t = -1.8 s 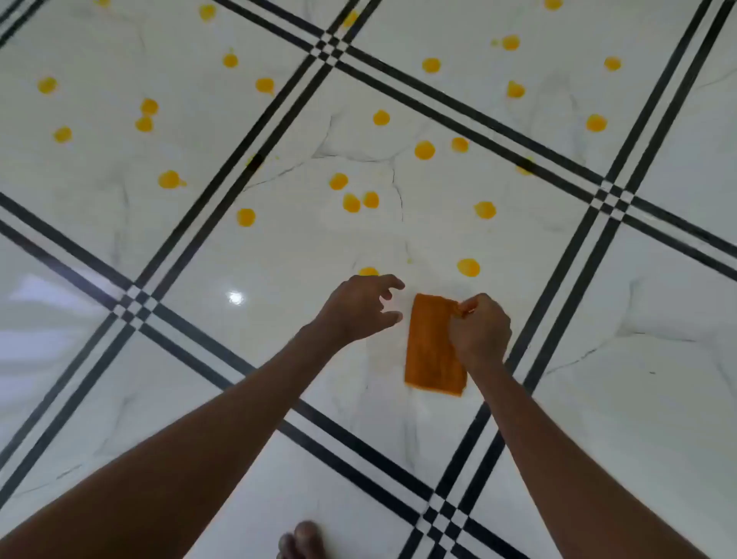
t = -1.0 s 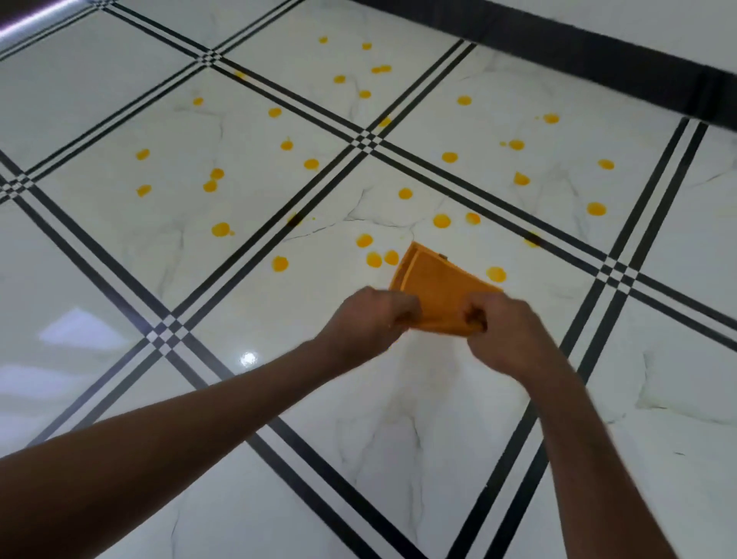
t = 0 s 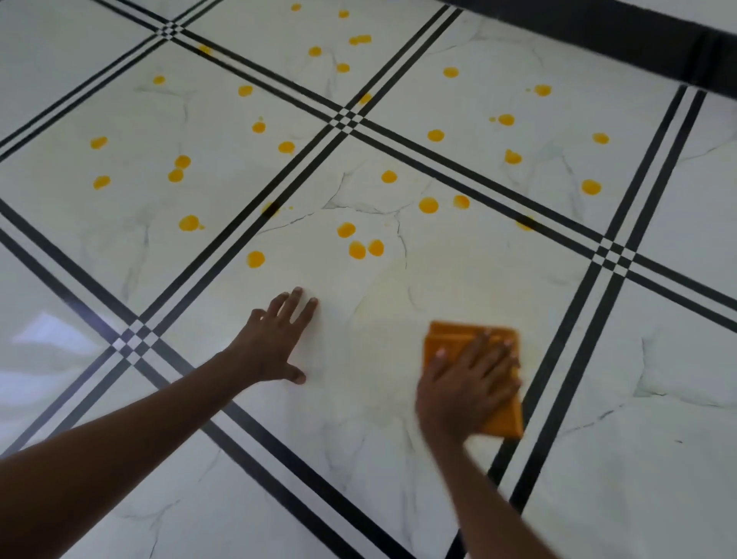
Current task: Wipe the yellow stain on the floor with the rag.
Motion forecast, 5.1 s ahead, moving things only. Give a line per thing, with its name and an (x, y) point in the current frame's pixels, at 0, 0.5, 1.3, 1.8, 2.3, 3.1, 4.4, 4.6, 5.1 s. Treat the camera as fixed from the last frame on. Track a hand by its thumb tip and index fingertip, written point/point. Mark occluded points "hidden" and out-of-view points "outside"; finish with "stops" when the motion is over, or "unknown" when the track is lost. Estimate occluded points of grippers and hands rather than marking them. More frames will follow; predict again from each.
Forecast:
orange rag: (472, 378) (462, 380) (390, 323) (372, 330) (308, 282) (328, 267) (414, 193) (419, 216) (421, 190)
left hand: (307, 377)/(313, 294) (314, 386)/(313, 293) (307, 382)/(311, 295) (302, 367)/(305, 292) (232, 347)/(191, 269) (227, 346)/(190, 269) (336, 286)/(299, 226) stops
right hand: (445, 350)/(492, 335) (433, 354)/(480, 335) (357, 332)/(378, 292) (338, 336)/(353, 291) (277, 295)/(285, 255) (296, 263)/(319, 229) (383, 196)/(400, 168) (393, 228)/(398, 193) (392, 197)/(404, 173)

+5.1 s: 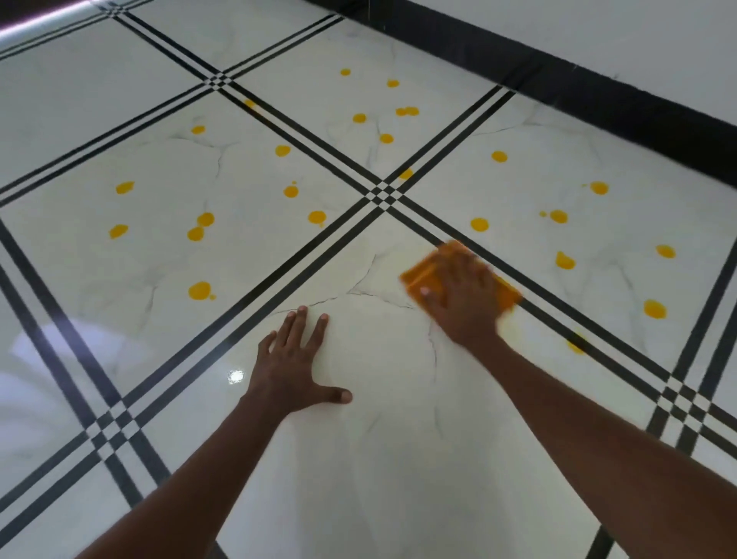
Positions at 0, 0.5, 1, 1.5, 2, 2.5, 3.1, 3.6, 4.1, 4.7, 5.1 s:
orange rag: (459, 286) (505, 304) (567, 324) (566, 339) (565, 321) (596, 350) (611, 374) (546, 362) (533, 358) (623, 321) (580, 312)
left hand: (353, 392)/(321, 309) (435, 368)/(413, 309) (437, 375)/(414, 308) (426, 377)/(414, 307) (426, 387)/(413, 308) (465, 373)/(458, 292) (471, 374)/(480, 290) (421, 382)/(396, 298) (406, 379)/(392, 306) (438, 341)/(425, 289) (441, 345)/(427, 291)
right hand: (426, 291)/(442, 262) (477, 304)/(495, 276) (537, 308)/(564, 292) (532, 326)/(562, 304) (536, 315)/(561, 293) (566, 334)/(600, 316) (572, 361)/(602, 335) (508, 361)/(533, 328) (508, 342)/(533, 316) (634, 305)/(636, 302) (550, 298)/(558, 294)

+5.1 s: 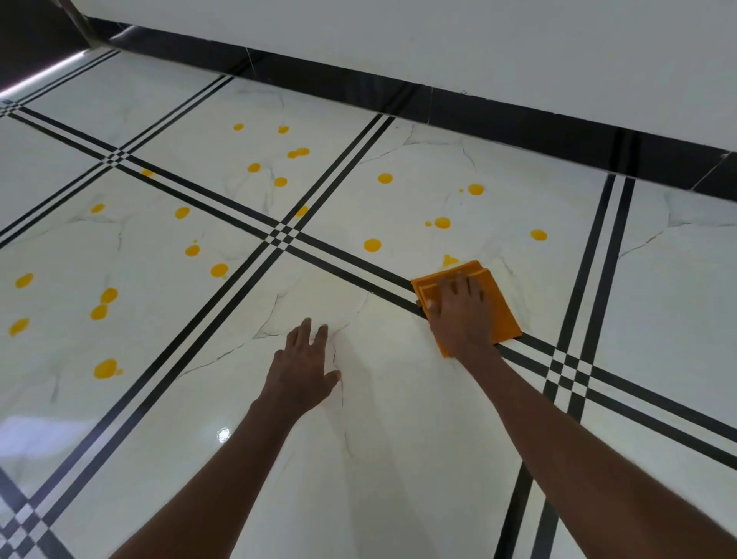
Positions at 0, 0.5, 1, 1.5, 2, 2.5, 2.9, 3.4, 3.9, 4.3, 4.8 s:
orange rag: (466, 308) (509, 280) (458, 284) (514, 227) (509, 221) (460, 215) (404, 221) (398, 222) (385, 234) (434, 220) (374, 222)
left hand: (340, 369)/(321, 320) (342, 348)/(327, 282) (341, 338)/(326, 256) (344, 341)/(328, 257) (343, 298)/(329, 232) (339, 299)/(329, 231) (336, 299)/(326, 231) (334, 299)/(327, 233) (336, 299)/(327, 233) (335, 295)/(307, 240) (280, 343)/(251, 275)
right hand: (435, 302)/(447, 295) (470, 272)/(496, 266) (429, 282)/(445, 272) (479, 215)/(508, 211) (476, 214)/(501, 207) (434, 215)/(451, 204) (378, 228)/(386, 204) (370, 230)/(378, 206) (357, 241)/(368, 216) (398, 223)/(418, 207) (340, 229)/(357, 210)

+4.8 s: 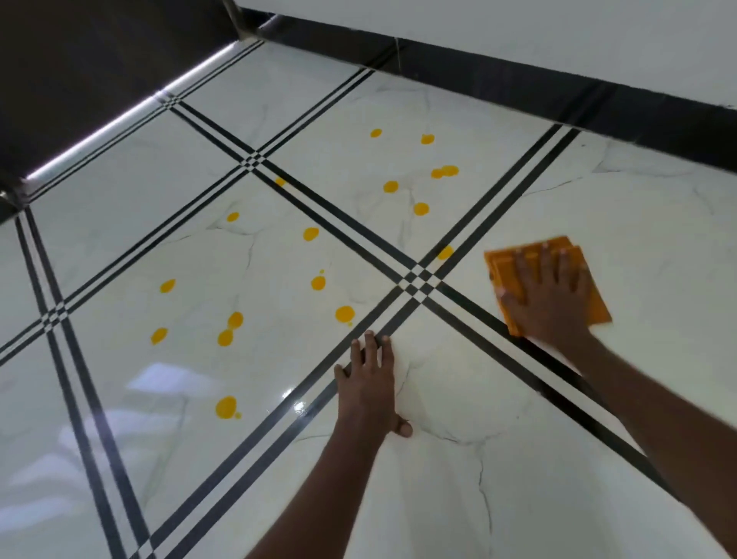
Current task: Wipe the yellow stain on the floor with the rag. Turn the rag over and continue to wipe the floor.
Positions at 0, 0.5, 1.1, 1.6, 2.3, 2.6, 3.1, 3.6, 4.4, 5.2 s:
orange rag: (547, 287) (526, 288) (531, 283) (474, 301) (408, 306) (426, 366) (471, 367) (450, 400) (277, 276) (17, 211)
left hand: (406, 426)/(382, 333) (405, 425)/(381, 332) (407, 422)/(379, 333) (360, 452)/(321, 364) (356, 450)/(318, 365) (353, 450)/(285, 385) (349, 453)/(290, 383) (361, 462)/(312, 378) (235, 268)/(246, 281) outside
right hand: (498, 290)/(520, 261) (485, 296)/(504, 265) (484, 277)/(512, 262) (435, 309)/(451, 277) (367, 318)/(386, 284) (394, 384)/(392, 337) (433, 385)/(436, 338) (419, 417)/(415, 367) (239, 227)/(257, 250) (77, 150)/(53, 151)

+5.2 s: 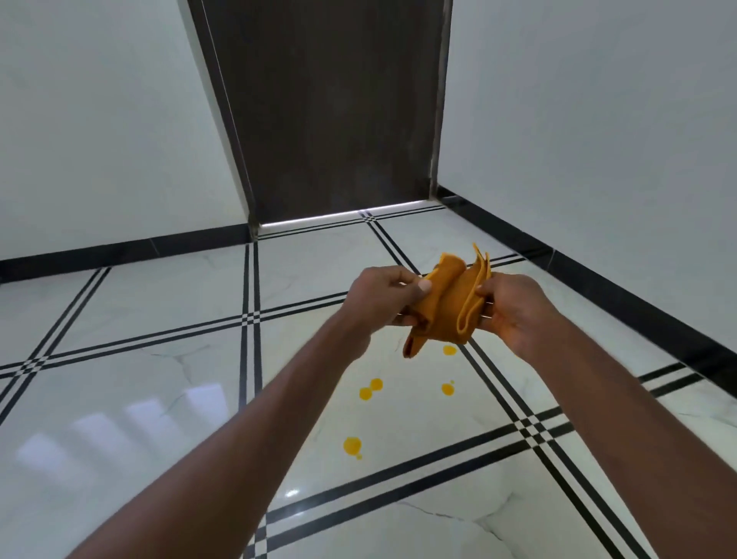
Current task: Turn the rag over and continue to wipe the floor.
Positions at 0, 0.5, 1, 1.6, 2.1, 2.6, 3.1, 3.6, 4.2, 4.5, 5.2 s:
orange rag: (447, 302) (434, 304) (401, 378) (379, 376) (349, 381) (358, 435) (345, 415) (334, 396) (336, 339) (358, 370) (378, 344)
left hand: (429, 280)/(422, 290) (438, 322)/(430, 296) (397, 351)/(371, 334) (359, 359)/(355, 349) (323, 382)/(321, 376) (294, 466)/(282, 403) (292, 471)/(285, 399) (285, 428)/(282, 377) (287, 430)/(279, 371) (288, 428)/(278, 370) (341, 382)/(329, 336)
right hand: (474, 289)/(463, 285) (438, 257)/(421, 258) (435, 334)/(430, 331) (408, 342)/(412, 335) (382, 373)/(377, 370) (343, 453)/(350, 417) (330, 431)/(336, 398) (319, 409)/(324, 381) (321, 346)/(331, 337) (343, 377)/(355, 357) (364, 351)/(373, 333)

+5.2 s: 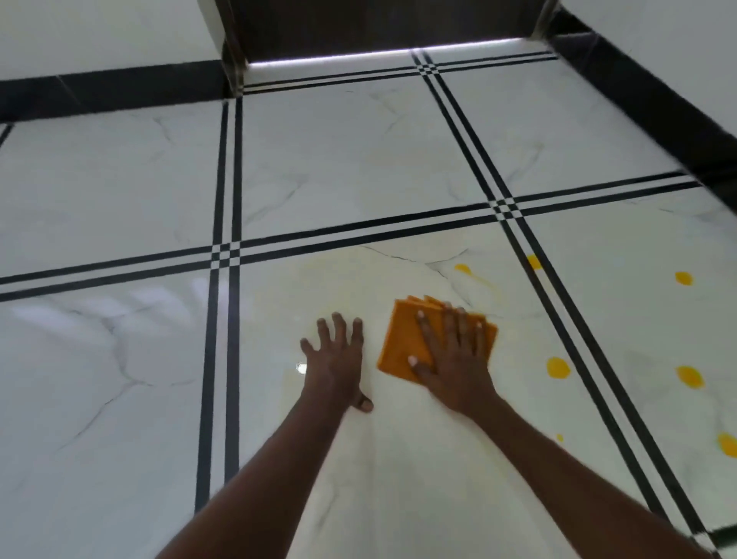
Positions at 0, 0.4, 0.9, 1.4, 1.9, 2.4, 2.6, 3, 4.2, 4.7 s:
orange rag: (435, 342) (538, 296) (543, 369) (582, 439) (514, 418) (511, 429) (422, 378) (555, 442) (501, 318) (520, 277)
left hand: (367, 404)/(353, 316) (369, 406)/(354, 316) (369, 408)/(356, 316) (373, 451)/(344, 354) (343, 451)/(347, 356) (344, 451)/(342, 359) (342, 449)/(344, 358) (342, 447)/(343, 356) (337, 449)/(334, 360) (373, 413)/(342, 352)
right hand: (411, 355)/(426, 314) (507, 291)/(538, 278) (519, 363)/(551, 344) (550, 426)/(593, 405) (483, 403)/(526, 385) (474, 420)/(516, 390) (394, 403)/(406, 352) (533, 469)/(533, 405) (471, 336)/(489, 300) (491, 279)/(505, 268)

